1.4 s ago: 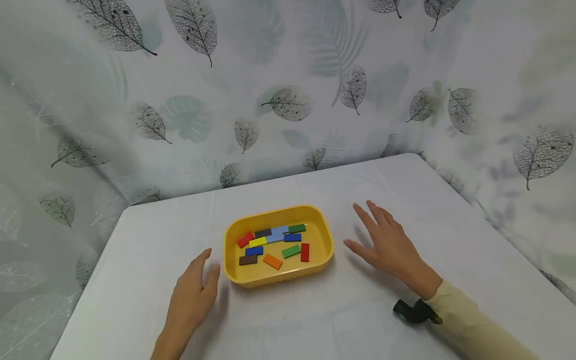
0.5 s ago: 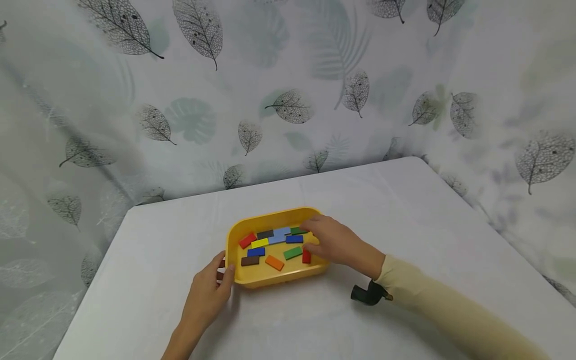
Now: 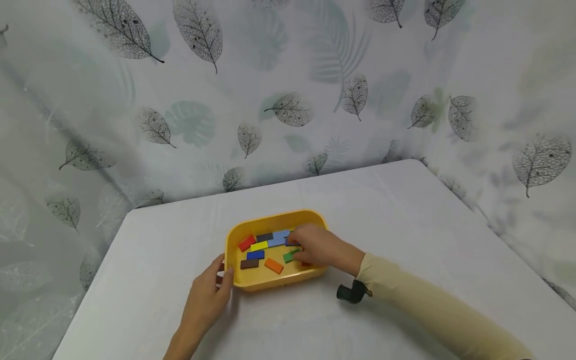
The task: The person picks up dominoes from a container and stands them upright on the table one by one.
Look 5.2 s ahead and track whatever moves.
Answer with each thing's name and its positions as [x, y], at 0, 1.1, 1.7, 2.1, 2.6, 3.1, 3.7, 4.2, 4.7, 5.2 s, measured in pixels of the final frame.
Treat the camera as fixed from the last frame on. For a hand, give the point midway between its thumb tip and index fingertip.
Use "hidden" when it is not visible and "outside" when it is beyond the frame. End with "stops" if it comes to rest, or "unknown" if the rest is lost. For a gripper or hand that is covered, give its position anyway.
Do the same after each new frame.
light green domino: [291, 256] [290, 256] [288, 254] [285, 251] [286, 243] [291, 237] [302, 230] [315, 224] [325, 217] [333, 215]
right hand: [292, 254] [290, 260] [291, 259] [287, 255] [288, 248] [294, 241] [305, 233] [317, 225] [327, 219] [334, 217]

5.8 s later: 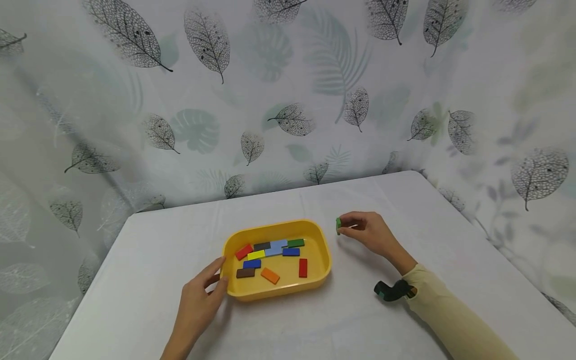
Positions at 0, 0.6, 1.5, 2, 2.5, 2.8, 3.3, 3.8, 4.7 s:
right hand: [340, 228] [343, 232] [341, 236] [341, 232] [330, 215] [308, 219] [282, 240] [282, 254] [285, 256]

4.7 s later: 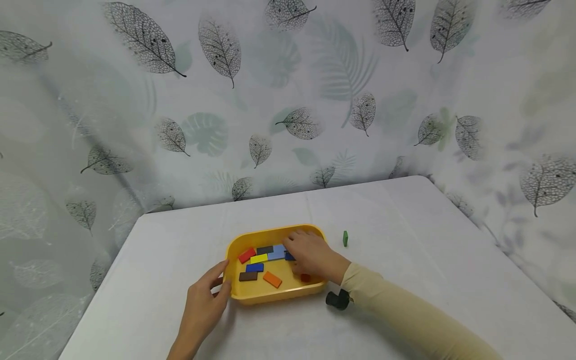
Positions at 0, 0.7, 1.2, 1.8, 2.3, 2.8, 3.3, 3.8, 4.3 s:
dark blue domino: [289, 256] [289, 256] [290, 257] [292, 258] [297, 250] [298, 247] [301, 242] [311, 235] [321, 230]
right hand: [291, 258] [292, 259] [293, 258] [294, 262] [297, 255] [297, 251] [300, 246] [311, 240] [322, 233]

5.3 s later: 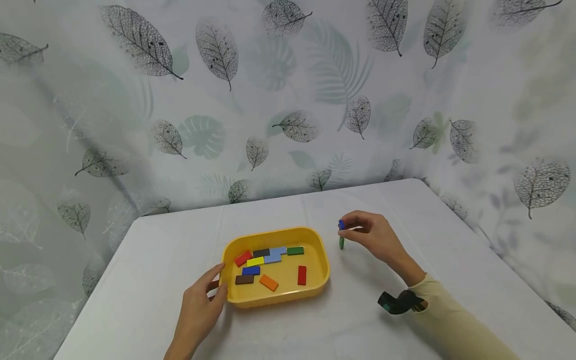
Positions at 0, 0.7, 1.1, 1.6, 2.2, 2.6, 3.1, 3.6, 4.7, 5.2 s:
dark blue domino: [342, 226] [353, 228] [352, 233] [351, 237] stops
left hand: [228, 273] [228, 274] [229, 274] [229, 276] [229, 276] [229, 276] [230, 276] [230, 276] [227, 262] [224, 269]
right hand: [341, 230] [353, 230] [354, 235] [352, 238] [352, 239] [352, 239] [355, 235] [359, 229] [310, 247] [283, 274]

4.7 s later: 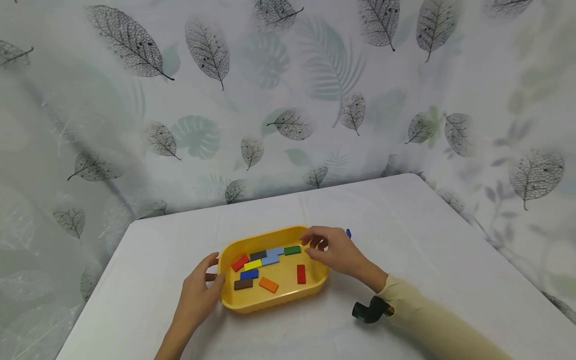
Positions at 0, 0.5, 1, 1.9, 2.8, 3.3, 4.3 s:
yellow plastic tray: [275, 269] [271, 273] [271, 278] [271, 294] [274, 293] [276, 288] [280, 288]
orange domino: [268, 285] [268, 285] [269, 293] [274, 287] [269, 267] [271, 260] [293, 250]
left hand: [224, 263] [221, 270] [226, 272] [235, 279] [249, 279] [248, 277] [253, 283]
right hand: [306, 246] [280, 273] [268, 285] [276, 291] [270, 269] [272, 262] [296, 254]

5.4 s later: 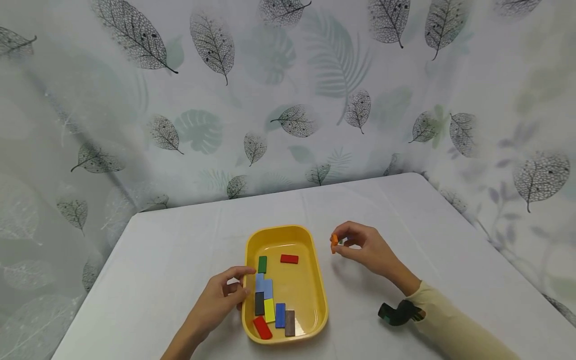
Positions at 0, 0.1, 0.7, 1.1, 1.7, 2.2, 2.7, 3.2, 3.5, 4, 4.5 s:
orange domino: [334, 242] [336, 242] [345, 247] [346, 250] stops
right hand: [337, 244] [338, 244] [346, 250] [347, 250] [347, 254] [348, 250] [338, 239] [287, 243] [278, 246] [279, 250] [267, 258]

